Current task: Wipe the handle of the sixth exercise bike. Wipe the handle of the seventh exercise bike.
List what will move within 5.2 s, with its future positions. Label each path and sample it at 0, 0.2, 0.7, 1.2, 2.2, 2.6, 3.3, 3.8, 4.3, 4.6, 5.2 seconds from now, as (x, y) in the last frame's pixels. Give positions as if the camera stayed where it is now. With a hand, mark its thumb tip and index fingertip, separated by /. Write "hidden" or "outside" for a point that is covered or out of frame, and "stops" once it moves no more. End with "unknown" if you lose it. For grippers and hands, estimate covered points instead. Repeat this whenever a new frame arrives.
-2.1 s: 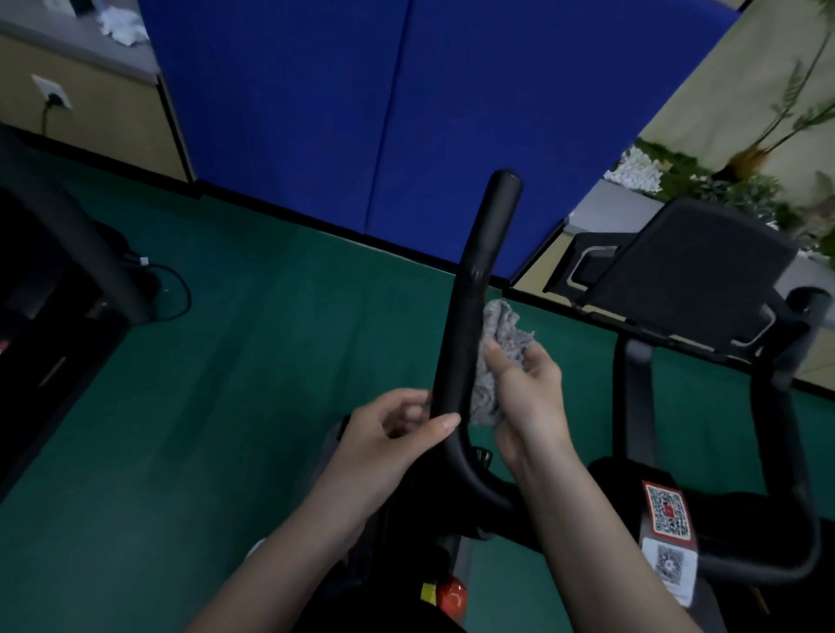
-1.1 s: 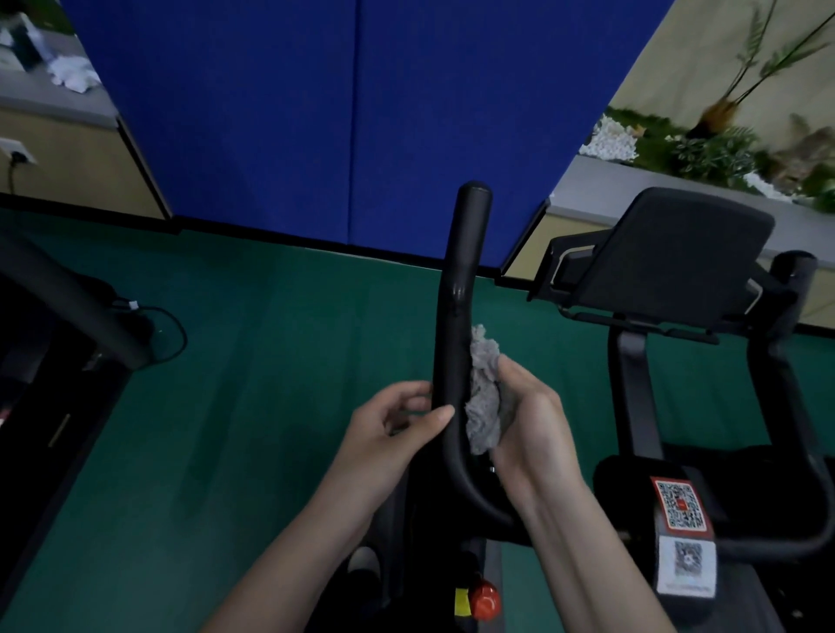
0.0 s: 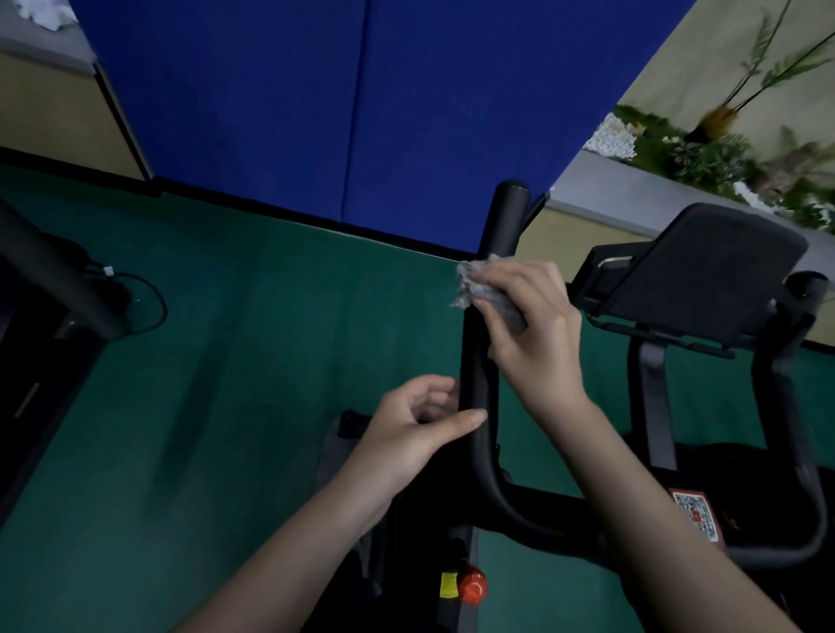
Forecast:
grey cleaning cloth: (483, 290) (438, 310) (436, 287) (469, 212) (528, 200) (513, 258) (505, 304) (503, 370) (579, 468) (631, 569) outside
left hand: (481, 412)/(466, 382) (482, 414)/(467, 385) (474, 395)/(466, 375) (485, 352)/(472, 320) (489, 312)/(479, 278) (487, 311)/(479, 276) (475, 322)/(481, 274) (456, 334)/(466, 322) (440, 393)/(452, 395) (432, 466)/(447, 469) (394, 610)/(431, 577)
right hand: (485, 292)/(480, 278) (442, 316)/(432, 307) (451, 286)/(437, 284) (501, 228)/(482, 204) (543, 186)/(520, 187) (533, 230)/(510, 224) (522, 278)/(507, 270) (519, 351)/(505, 344) (603, 463)/(610, 456) (664, 573)/(662, 562) outside

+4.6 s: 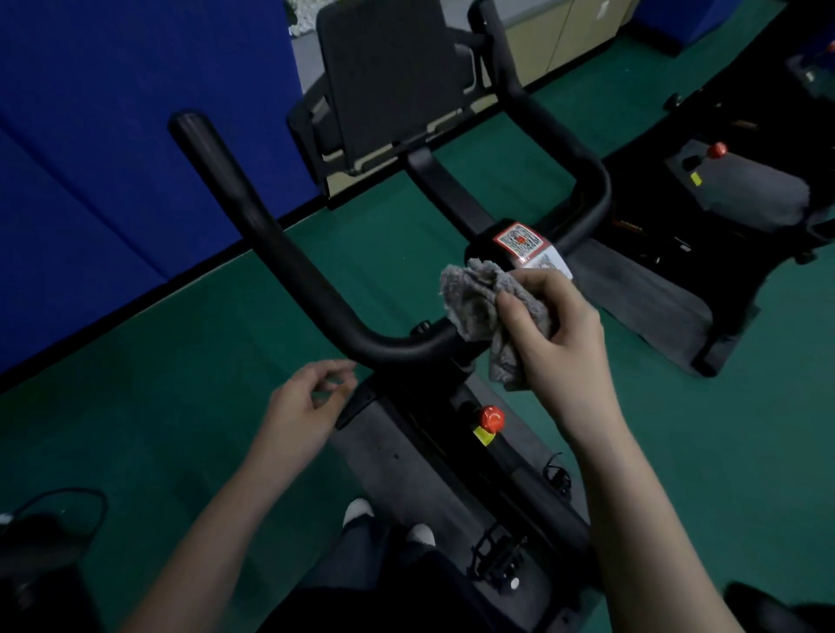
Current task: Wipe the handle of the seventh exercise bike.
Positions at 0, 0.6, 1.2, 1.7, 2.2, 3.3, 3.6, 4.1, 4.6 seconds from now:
grey cleaning cloth: (485, 309) (566, 516) outside outside outside outside outside outside outside
left hand: (351, 379)/(359, 370) (417, 483)/(428, 442) outside/(498, 583) outside outside outside outside outside outside
right hand: (501, 292)/(497, 287) (583, 519)/(591, 514) outside outside outside outside outside outside outside/(803, 619)

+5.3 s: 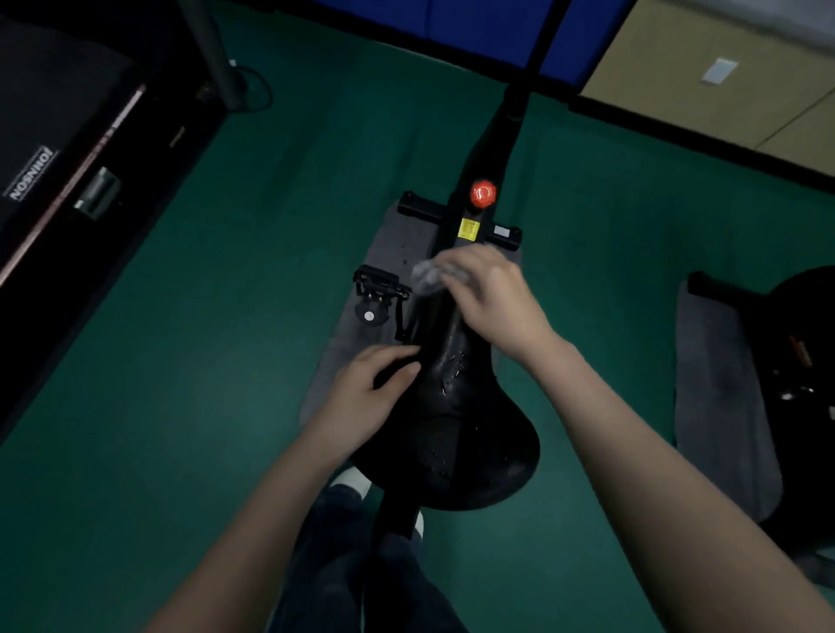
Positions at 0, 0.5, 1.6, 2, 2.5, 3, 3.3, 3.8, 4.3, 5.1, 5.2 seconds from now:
grey cleaning cloth: (434, 277) (507, 334) (420, 379) (439, 387) (456, 397) (505, 394) (503, 426) (536, 422) (536, 432) (511, 511) (500, 517)
left hand: (416, 366)/(424, 349) (416, 370)/(423, 354) (395, 500)/(389, 373) stops
right hand: (445, 272)/(437, 261) (498, 339)/(499, 328) (430, 410)/(409, 389) (436, 405)/(435, 388) (474, 415)/(463, 392) (513, 406)/(508, 387) (513, 441)/(504, 423) (534, 418)/(532, 403) (538, 439)/(535, 417) (501, 518)/(529, 515) (488, 519)/(515, 521)

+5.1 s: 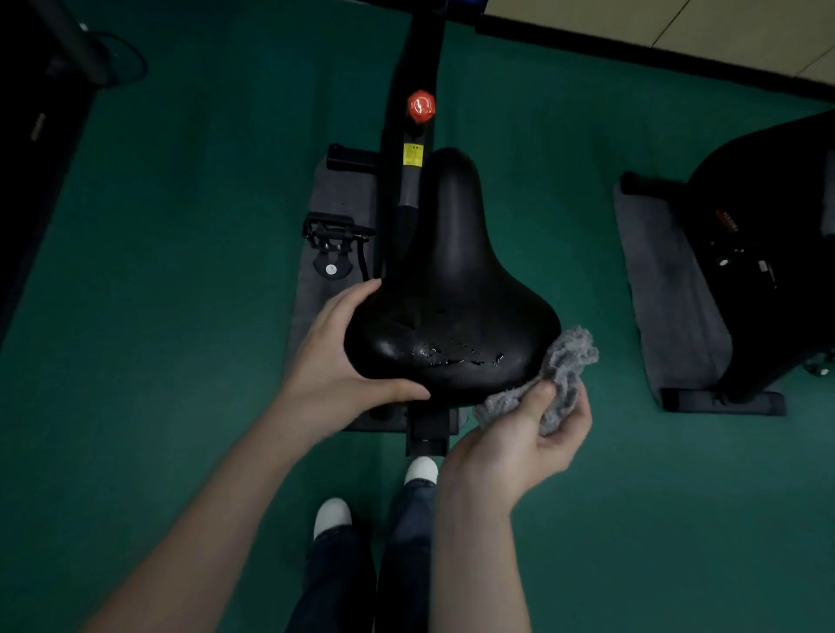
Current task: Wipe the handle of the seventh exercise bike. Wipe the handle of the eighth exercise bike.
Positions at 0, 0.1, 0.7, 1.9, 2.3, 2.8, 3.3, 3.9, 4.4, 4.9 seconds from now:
grey cleaning cloth: (551, 378) (543, 385) (481, 322) (384, 299) (424, 368) (410, 425) (338, 304) (407, 315) (605, 342) outside
left hand: (434, 400)/(389, 280) (429, 395)/(389, 279) (429, 404)/(385, 276) (429, 400)/(348, 333) (483, 395)/(408, 365) (476, 391)/(439, 382) (480, 389)/(408, 369) (483, 398)/(406, 373) (450, 438)/(388, 393) (563, 474)/(521, 401)
right hand: (543, 389)/(571, 376) (531, 393)/(560, 383) (491, 353)/(489, 323) (409, 305)/(383, 294) (449, 359)/(421, 364) (420, 412)/(402, 432) (332, 303)/(321, 310) (438, 313)/(408, 306) (610, 348)/(597, 327) outside

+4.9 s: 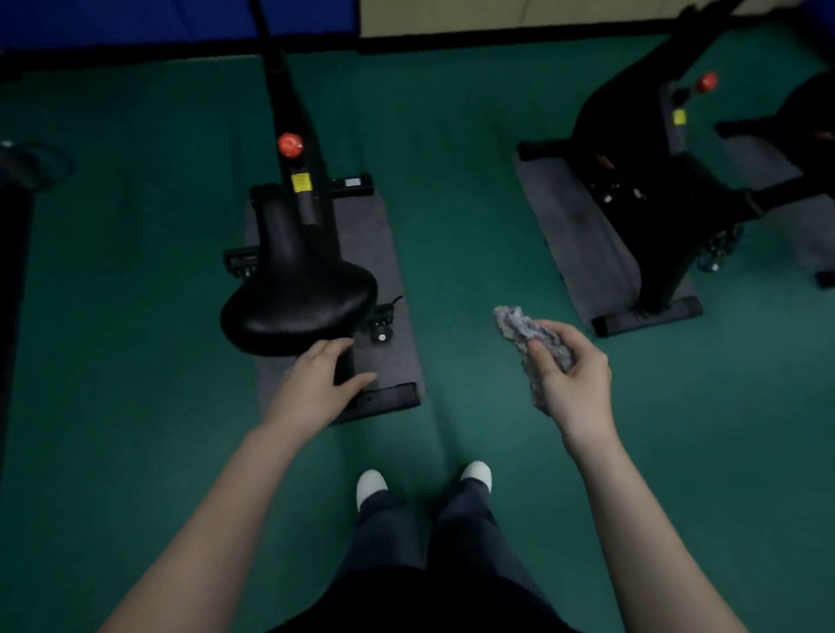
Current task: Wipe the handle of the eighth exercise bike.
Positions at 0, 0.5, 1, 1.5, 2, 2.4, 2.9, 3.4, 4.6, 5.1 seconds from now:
grey cleaning cloth: (530, 339) (757, 413) outside outside outside outside outside outside outside outside
left hand: (374, 373)/(350, 338) (569, 378)/(543, 328) (795, 418)/(762, 366) outside/(834, 321) outside outside outside outside outside outside
right hand: (533, 340)/(528, 330) (756, 413)/(761, 401) outside outside outside outside outside outside outside outside

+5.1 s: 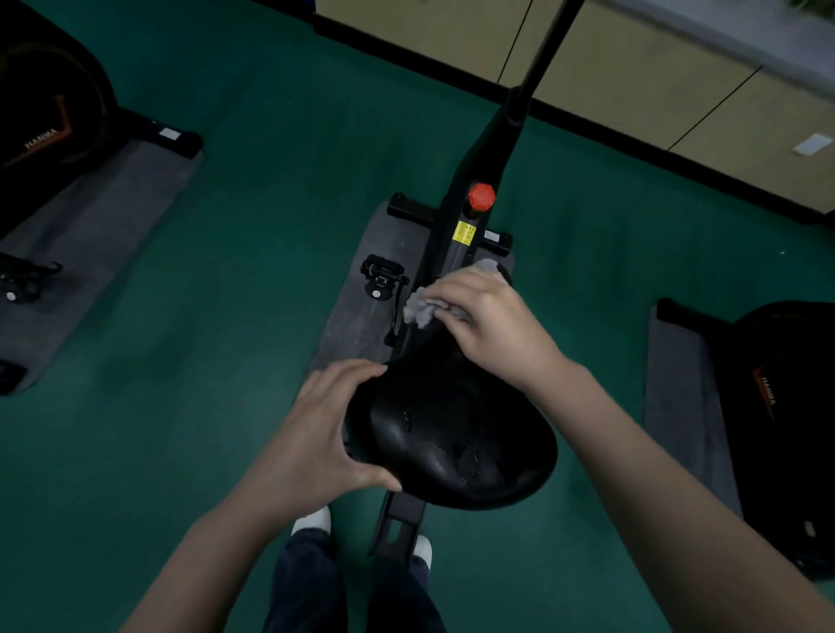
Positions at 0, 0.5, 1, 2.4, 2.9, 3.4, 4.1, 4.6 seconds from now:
grey cleaning cloth: (437, 300) (447, 271) (519, 302) (554, 441) (532, 453) (499, 472) (401, 400) (433, 480)
left hand: (409, 495)/(394, 369) (411, 499)/(396, 367) (410, 499)/(400, 374) (413, 495)/(413, 364) (414, 494)/(410, 366) (405, 502)/(406, 360) (416, 494)/(357, 404) (473, 520)/(359, 443)
right hand: (439, 312)/(425, 298) (451, 270)/(445, 264) (523, 303)/(520, 300) (556, 450)/(552, 431) unknown

